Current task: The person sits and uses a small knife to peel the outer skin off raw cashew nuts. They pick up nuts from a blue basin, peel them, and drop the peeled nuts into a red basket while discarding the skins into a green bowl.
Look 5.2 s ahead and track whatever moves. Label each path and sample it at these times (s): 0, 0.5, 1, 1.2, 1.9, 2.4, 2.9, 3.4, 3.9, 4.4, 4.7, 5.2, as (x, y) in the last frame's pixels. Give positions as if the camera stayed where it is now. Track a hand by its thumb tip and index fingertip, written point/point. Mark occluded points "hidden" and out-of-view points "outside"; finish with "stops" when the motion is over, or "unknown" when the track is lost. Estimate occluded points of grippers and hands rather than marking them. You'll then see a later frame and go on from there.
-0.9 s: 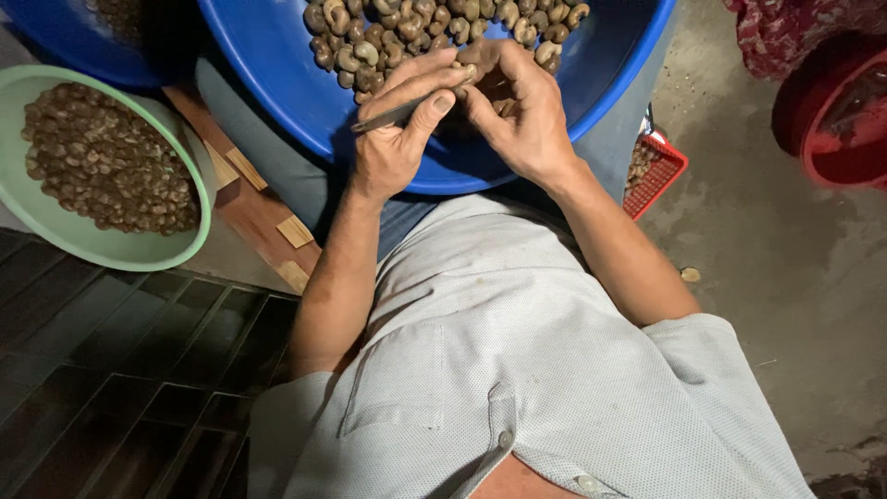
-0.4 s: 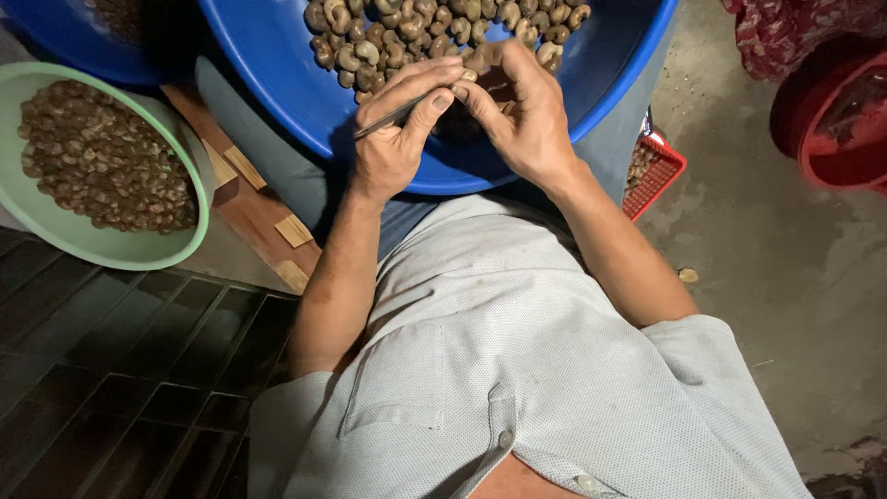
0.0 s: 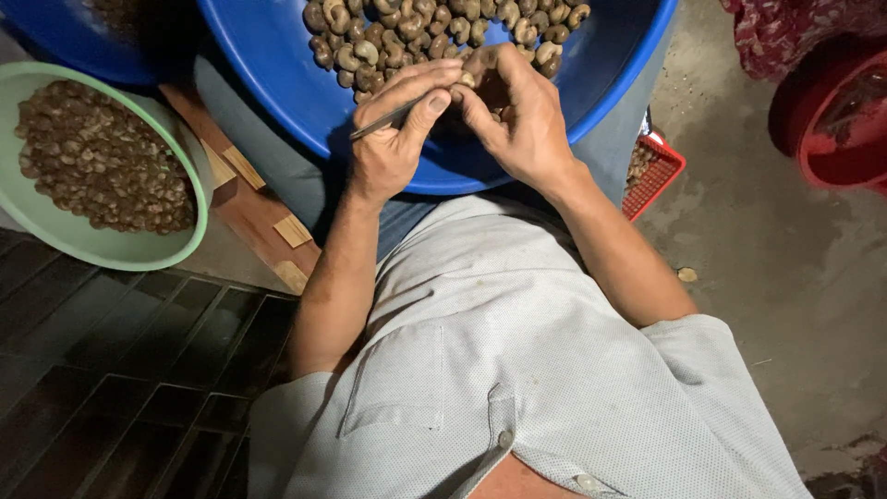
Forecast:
left hand: (442, 91)/(459, 74) (448, 93)/(460, 69) (442, 92)/(454, 68) (443, 95)/(457, 71) (439, 97)/(456, 75) (442, 96)/(454, 73) (443, 94)/(455, 75) (445, 98)/(459, 85) (420, 84)/(430, 63) (431, 93)/(443, 72) (431, 94)/(441, 72) (424, 93)/(431, 64)
right hand: (458, 88)/(474, 83) (464, 84)/(459, 65) (462, 86)/(479, 95) (467, 87)/(476, 90) (463, 86)/(473, 89) (462, 86)/(476, 94) (463, 88)/(475, 87) (463, 91)/(472, 74) (469, 89)/(480, 70) (676, 136)/(682, 148) (619, 201)/(630, 195) (613, 79)/(620, 52)

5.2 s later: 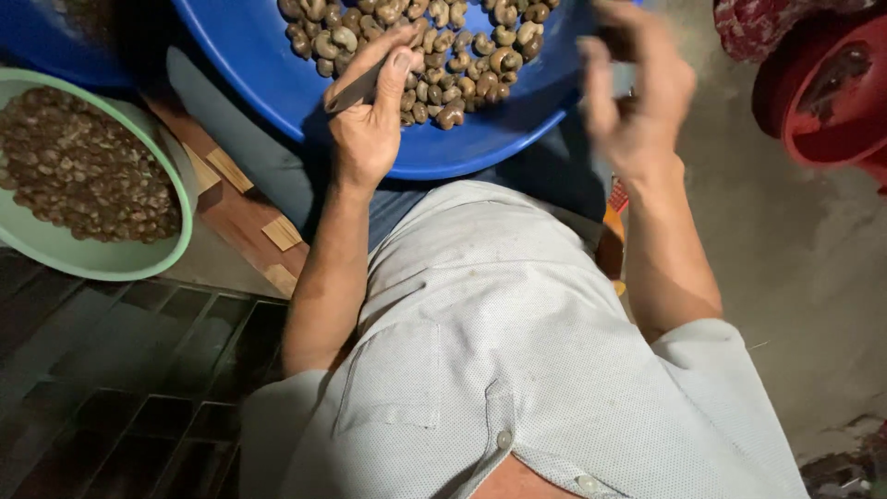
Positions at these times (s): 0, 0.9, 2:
left hand: (401, 64)/(407, 34) (392, 57)/(404, 32) (419, 71)/(433, 45)
right hand: (593, 42)/(599, 11) (442, 39)/(447, 14) (443, 61)/(431, 23)

